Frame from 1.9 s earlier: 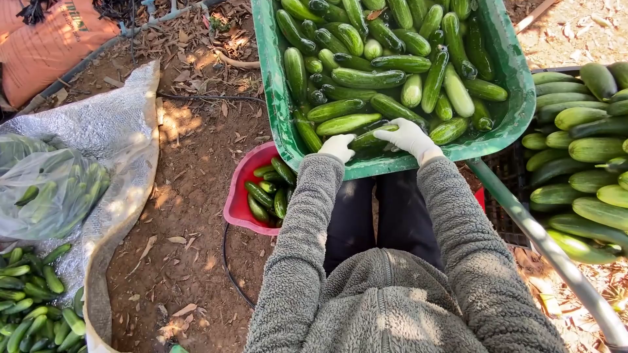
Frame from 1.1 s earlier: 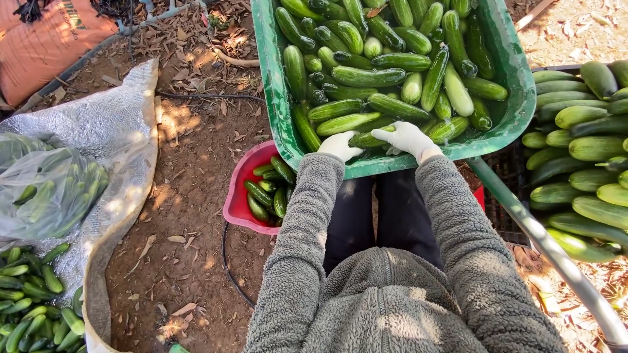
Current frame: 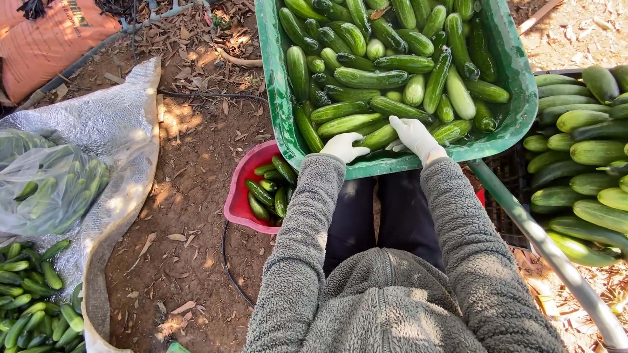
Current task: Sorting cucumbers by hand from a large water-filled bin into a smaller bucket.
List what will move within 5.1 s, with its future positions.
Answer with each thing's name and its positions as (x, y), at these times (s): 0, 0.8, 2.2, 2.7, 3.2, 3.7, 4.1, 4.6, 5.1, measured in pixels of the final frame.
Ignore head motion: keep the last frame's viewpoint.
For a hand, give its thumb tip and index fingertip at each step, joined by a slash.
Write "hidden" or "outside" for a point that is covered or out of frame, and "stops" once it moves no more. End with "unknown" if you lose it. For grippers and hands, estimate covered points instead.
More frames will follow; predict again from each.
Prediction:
medium green cucumber: (378, 138) (374, 129) (249, 205) (255, 204) (252, 202) hidden hidden hidden hidden
left hand: (369, 150)/(362, 138) (366, 143)/(360, 129) (257, 206)/(245, 212) (278, 207)/(268, 187) (268, 203)/(233, 198) (271, 207)/(241, 199) (265, 209)/(248, 207) (291, 207)/(275, 204) (289, 208)/(274, 195)
right hand: (387, 115)/(388, 125) (386, 110)/(387, 117) (387, 115)/(390, 116) (389, 115)/(390, 117) (387, 116)/(389, 118) (391, 115)/(394, 115) (390, 114)/(392, 114) (449, 101)/(450, 96) (454, 115)/(456, 108)

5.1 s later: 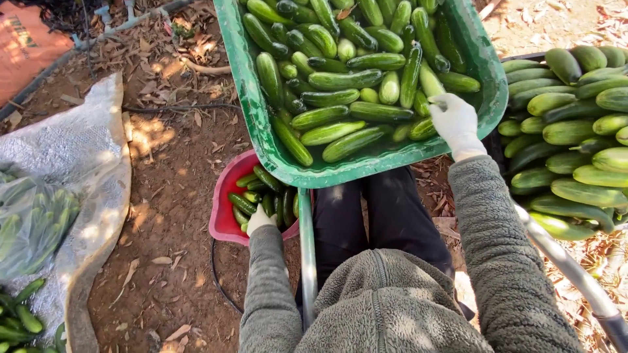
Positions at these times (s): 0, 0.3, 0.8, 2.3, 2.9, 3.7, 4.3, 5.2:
straight green cucumber: (381, 112) (381, 112) (371, 116) (358, 125) (349, 126) (346, 126) (356, 129) (347, 128)
left hand: (277, 216)/(260, 205) (272, 217)/(258, 212) (272, 214)/(261, 211) (356, 137)/(354, 113) (350, 134)/(346, 118) (335, 110)/(337, 120) (356, 126)/(344, 113) (338, 121)/(336, 122)
right hand: (429, 107)/(431, 100) (392, 127)/(389, 107) (386, 131)/(391, 113) (362, 120)/(374, 111) (351, 134)/(345, 117) (349, 142)/(349, 113) (368, 108)/(373, 116) (349, 134)/(353, 119)

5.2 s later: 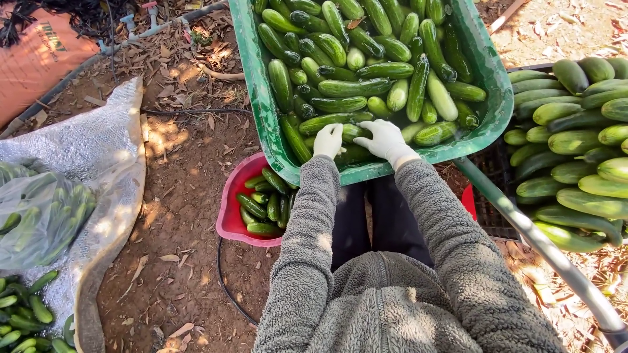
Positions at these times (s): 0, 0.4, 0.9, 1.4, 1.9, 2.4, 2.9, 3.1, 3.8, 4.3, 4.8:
straight green cucumber: (352, 132) (355, 132) (353, 135) (355, 134) (355, 137) (351, 132) (352, 136) (347, 139) (225, 209) (238, 211) (236, 213)
light green cucumber: (379, 107) (379, 107) (379, 107) (379, 107) (379, 107) (379, 107) (379, 107) (379, 107) (354, 137) (370, 126) (368, 133)
left hand: (343, 125)/(341, 126) (350, 133)/(347, 121) (342, 131)/(344, 127) (351, 134)/(340, 127) (345, 134)/(339, 133) (352, 128)/(331, 126) (355, 139)/(337, 131) (348, 142)/(335, 135) (229, 221)/(220, 229) (250, 220)/(235, 227) (239, 227)/(227, 230)
right hand: (354, 138)/(359, 124) (359, 135)/(362, 125) (355, 140)/(360, 127) (357, 138)/(360, 127) (358, 139)/(375, 138) (355, 136)/(360, 125) (354, 142)/(367, 135) (353, 142)/(358, 131) (366, 125)/(372, 113) (385, 127)/(385, 116) (373, 141)/(375, 125)

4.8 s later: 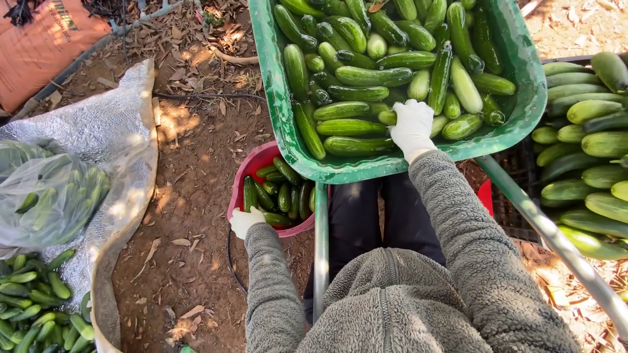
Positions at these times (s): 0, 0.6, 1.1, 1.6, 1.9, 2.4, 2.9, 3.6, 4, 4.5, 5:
light green cucumber: (391, 118) (420, 99) (400, 114) (382, 121) (379, 121) (381, 121) (375, 124) (372, 116) (379, 117) stops
left hand: (252, 209)/(241, 212) (369, 130)/(365, 108) (377, 129)/(377, 118) (364, 127)/(365, 119) (370, 122)/(368, 120) (368, 113)/(369, 113) (364, 114)/(368, 114) (352, 105)/(351, 109) (372, 125)/(364, 114) (365, 118)/(367, 111) (368, 124)/(368, 113)
right hand: (391, 127)/(394, 111) (422, 93)/(445, 66) (401, 113)/(414, 78) (382, 115)/(387, 107) (378, 118)/(376, 109) (373, 130)/(382, 108) (371, 131)/(373, 116) (374, 129)/(379, 106) (381, 114)/(386, 105) (395, 99)/(395, 103) (395, 100)/(394, 100)

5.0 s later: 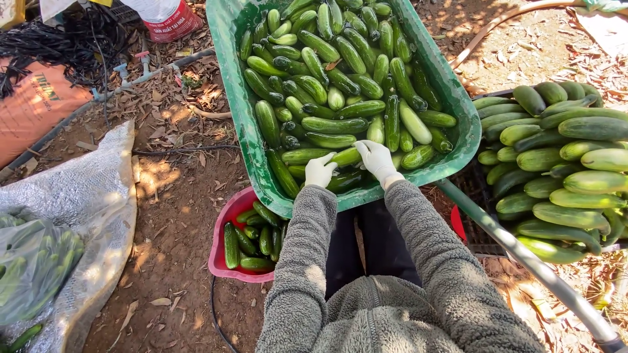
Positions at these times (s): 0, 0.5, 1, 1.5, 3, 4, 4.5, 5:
light green cucumber: (346, 157) (347, 157) (345, 151) (242, 158) (257, 230) stops
slender dark green cucumber: (392, 123) (392, 123) (392, 123) (392, 123) (392, 123) (377, 134) (347, 166) (348, 168)
left hand: (336, 163)/(335, 154) (344, 163)/(342, 151) (339, 159)/(335, 155) (245, 180)/(237, 165) (247, 231)/(243, 228) (330, 164)/(326, 148) (335, 156)/(328, 147) (339, 179)/(342, 164)
right hand: (357, 140)/(357, 140) (350, 146)/(354, 142) (361, 134)/(355, 129) (343, 166)/(341, 157) (384, 135)/(390, 120) (378, 153)/(386, 131) (364, 169)/(346, 155) (359, 172)/(359, 150)

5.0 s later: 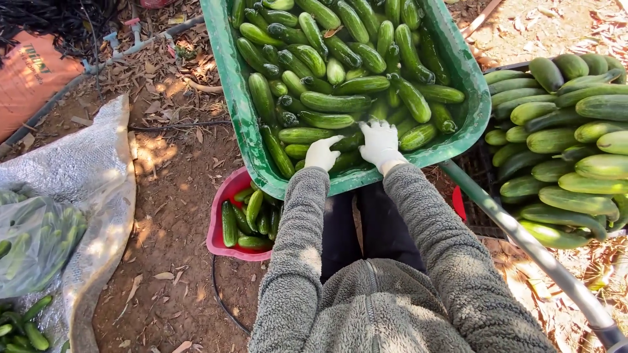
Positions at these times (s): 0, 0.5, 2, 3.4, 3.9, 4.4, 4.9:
slender dark green cucumber: (348, 142) (342, 143) (341, 138) (338, 141) (340, 141) (336, 139) (324, 138)
left hand: (340, 154)/(342, 138) (338, 134)/(337, 134) (330, 140)/(320, 131) (319, 132)/(321, 130) (341, 140)/(330, 137) (339, 139)/(334, 129) (314, 145)/(303, 132)
right hand: (360, 147)/(360, 124) (336, 157)/(337, 132) (345, 135)/(363, 129) (343, 146)/(356, 133) (341, 147)/(347, 133) (336, 153)/(339, 129) (342, 146)/(342, 125)

